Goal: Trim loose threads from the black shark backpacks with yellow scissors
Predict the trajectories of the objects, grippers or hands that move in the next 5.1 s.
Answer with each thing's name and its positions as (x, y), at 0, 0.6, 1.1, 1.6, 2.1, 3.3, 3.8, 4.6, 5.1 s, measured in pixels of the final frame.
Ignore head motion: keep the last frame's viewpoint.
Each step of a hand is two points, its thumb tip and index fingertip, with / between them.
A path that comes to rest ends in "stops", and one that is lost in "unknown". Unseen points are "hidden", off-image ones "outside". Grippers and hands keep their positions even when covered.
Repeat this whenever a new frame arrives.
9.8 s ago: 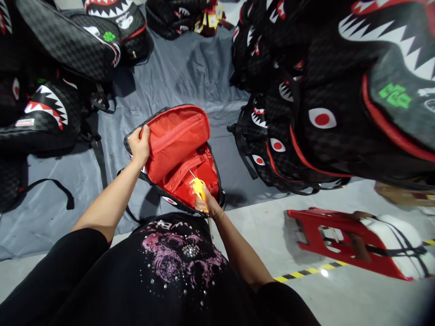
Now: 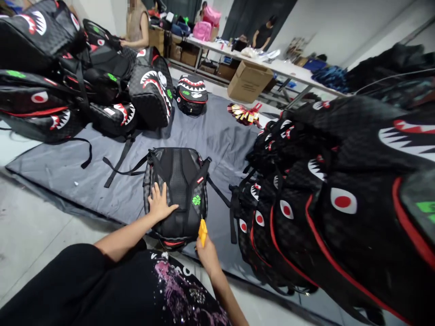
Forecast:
yellow air blow gun: (203, 232) (199, 191) (188, 156) (157, 160) (176, 166) (222, 201) (188, 244) (188, 228) (189, 227)
black checkered shark backpack: (177, 195) (158, 184) (155, 183) (154, 181) (155, 183) (162, 182) (167, 182) (173, 178) (173, 178)
left hand: (177, 204)/(163, 184) (144, 190)/(139, 177) (118, 181)/(122, 182) (116, 182)/(123, 183) (147, 193)/(148, 182) (179, 210)/(176, 197) (130, 191)/(132, 196) (139, 181)/(154, 188) (142, 180)/(157, 187)
right hand: (199, 238)/(199, 230) (193, 192)/(193, 195) (183, 155)/(187, 161) (151, 175)/(159, 178) (169, 177)/(177, 180) (217, 208)/(220, 210) (188, 248)/(192, 248) (184, 232)/(189, 233) (185, 231)/(189, 234)

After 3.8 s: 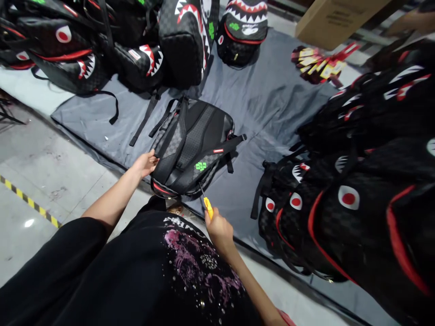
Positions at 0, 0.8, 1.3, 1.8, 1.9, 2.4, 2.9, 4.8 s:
yellow air blow gun: (208, 208) (210, 195) (211, 194) (209, 197) (210, 196) (198, 225) hidden hidden
black checkered shark backpack: (192, 147) (200, 141) (199, 141) (198, 141) (198, 141) (196, 142) (196, 138) (236, 174)
left hand: (155, 151)/(157, 156) (164, 142)/(178, 150) (167, 141)/(182, 150) (167, 140)/(182, 149) (167, 139)/(182, 148) (168, 141)/(183, 149) (176, 169)/(176, 154) (240, 206)/(237, 206)
right hand: (207, 212)/(211, 213) (204, 197)/(210, 199) (206, 197)/(210, 200) (205, 198)/(209, 201) (205, 201)/(209, 203) (190, 224)/(195, 226) unknown

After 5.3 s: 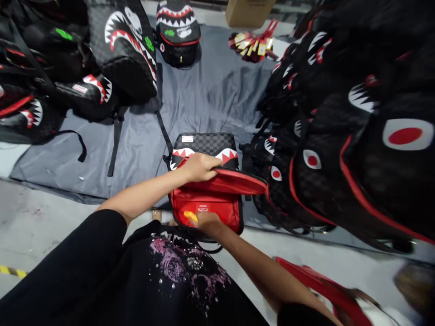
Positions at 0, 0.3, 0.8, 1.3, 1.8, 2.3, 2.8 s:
yellow air blow gun: hidden hidden (232, 242) (211, 209) (209, 213) (209, 210) (239, 211)
left hand: (212, 169)/(217, 169) (204, 175)/(200, 177) (191, 163)/(192, 167) (197, 164)/(195, 169) (197, 158)/(196, 162) (199, 158)/(193, 165) (203, 160)/(196, 165)

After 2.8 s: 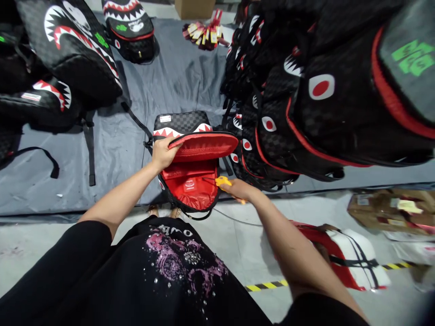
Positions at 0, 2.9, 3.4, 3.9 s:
black checkered shark backpack: (190, 161) (200, 121) stops
black checkered shark backpack: (73, 50) (72, 53) (129, 109) (129, 167)
left hand: (182, 143)/(176, 150) (68, 59)/(56, 64) (86, 142)/(88, 128) (130, 179)/(106, 169)

